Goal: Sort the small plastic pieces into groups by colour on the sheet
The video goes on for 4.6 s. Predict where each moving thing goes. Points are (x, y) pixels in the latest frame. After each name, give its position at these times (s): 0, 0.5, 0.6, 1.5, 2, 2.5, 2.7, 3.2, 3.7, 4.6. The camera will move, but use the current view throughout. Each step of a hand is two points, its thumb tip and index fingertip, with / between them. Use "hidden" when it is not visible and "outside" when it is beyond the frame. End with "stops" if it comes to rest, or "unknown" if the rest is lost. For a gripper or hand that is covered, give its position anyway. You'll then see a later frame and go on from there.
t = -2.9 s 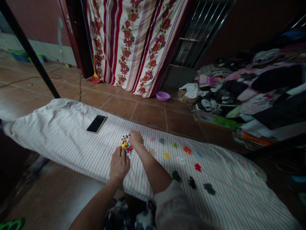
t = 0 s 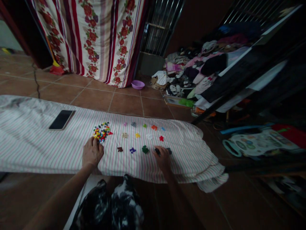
small grey plastic piece: hidden hidden hidden hidden hidden (105, 129) (105, 129) (108, 126) (117, 127) (141, 129)
right hand: (155, 151)/(154, 148) (158, 148)/(156, 145) (157, 147)/(155, 145) (109, 133)/(105, 132) (110, 129)/(106, 127) (106, 128)/(106, 129) (105, 128)/(105, 129) (108, 125)/(108, 125) (117, 127)/(117, 126) (141, 129)/(141, 128)

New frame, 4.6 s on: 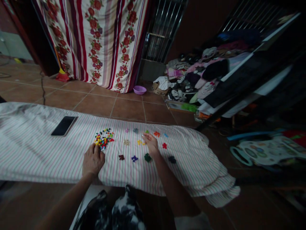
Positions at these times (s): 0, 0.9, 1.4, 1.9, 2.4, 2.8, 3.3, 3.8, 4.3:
small grey plastic piece: (143, 135) (140, 134) (134, 135) (133, 137) (133, 137) (133, 137) (133, 137) (131, 137) (126, 142)
right hand: (143, 136)/(143, 135) (140, 136)/(138, 134) (135, 137)/(133, 137) (135, 139)/(133, 137) (134, 139)/(133, 137) (139, 139)/(139, 139) (133, 138)/(133, 137) (131, 138)/(130, 137) (127, 142)/(127, 140)

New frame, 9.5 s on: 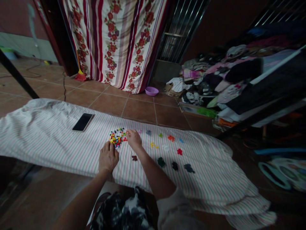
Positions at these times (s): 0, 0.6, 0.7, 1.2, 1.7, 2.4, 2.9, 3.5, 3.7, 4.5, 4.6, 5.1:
small dark grey plastic piece: (127, 132) (155, 146) (158, 148) (189, 164) (192, 170) hidden hidden hidden hidden hidden hidden hidden
right hand: (128, 134)/(126, 132) (157, 145)/(153, 147) (161, 147)/(157, 148) (193, 166)/(188, 163) (197, 175)/(190, 167) (187, 170)/(186, 165) (195, 168)/(193, 163) (150, 146)/(148, 144) (137, 141)/(135, 141) (121, 138)/(119, 139) (121, 138)/(119, 139) (122, 136)/(120, 136)

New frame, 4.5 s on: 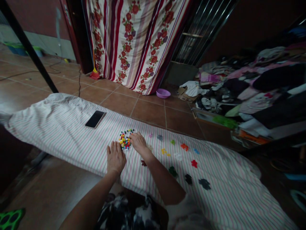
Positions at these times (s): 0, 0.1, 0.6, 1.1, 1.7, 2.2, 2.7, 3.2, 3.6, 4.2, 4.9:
small dark grey plastic piece: hidden hidden (131, 137) (140, 142) (187, 168) (204, 181) (203, 181) hidden hidden hidden hidden
right hand: (130, 139)/(129, 140) (130, 140)/(128, 140) (132, 138)/(130, 137) (141, 144)/(138, 143) (190, 173)/(185, 168) (208, 186)/(202, 180) (200, 180)/(198, 177) (202, 181)/(198, 179) (200, 180)/(197, 178) (199, 179)/(197, 178) (205, 181)/(200, 178)

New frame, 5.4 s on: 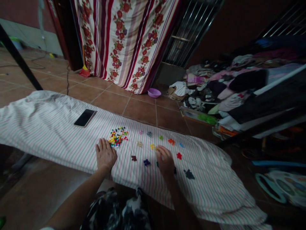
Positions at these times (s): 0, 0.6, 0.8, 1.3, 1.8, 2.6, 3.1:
small dark grey plastic piece: hidden hidden hidden (118, 133) (122, 132) (158, 151) (194, 176)
right hand: (158, 151)/(155, 148) (124, 137)/(120, 136) (121, 135)/(118, 135) (121, 134)/(119, 133) (123, 133)/(121, 132) (159, 154)/(158, 152) (197, 177)/(195, 176)

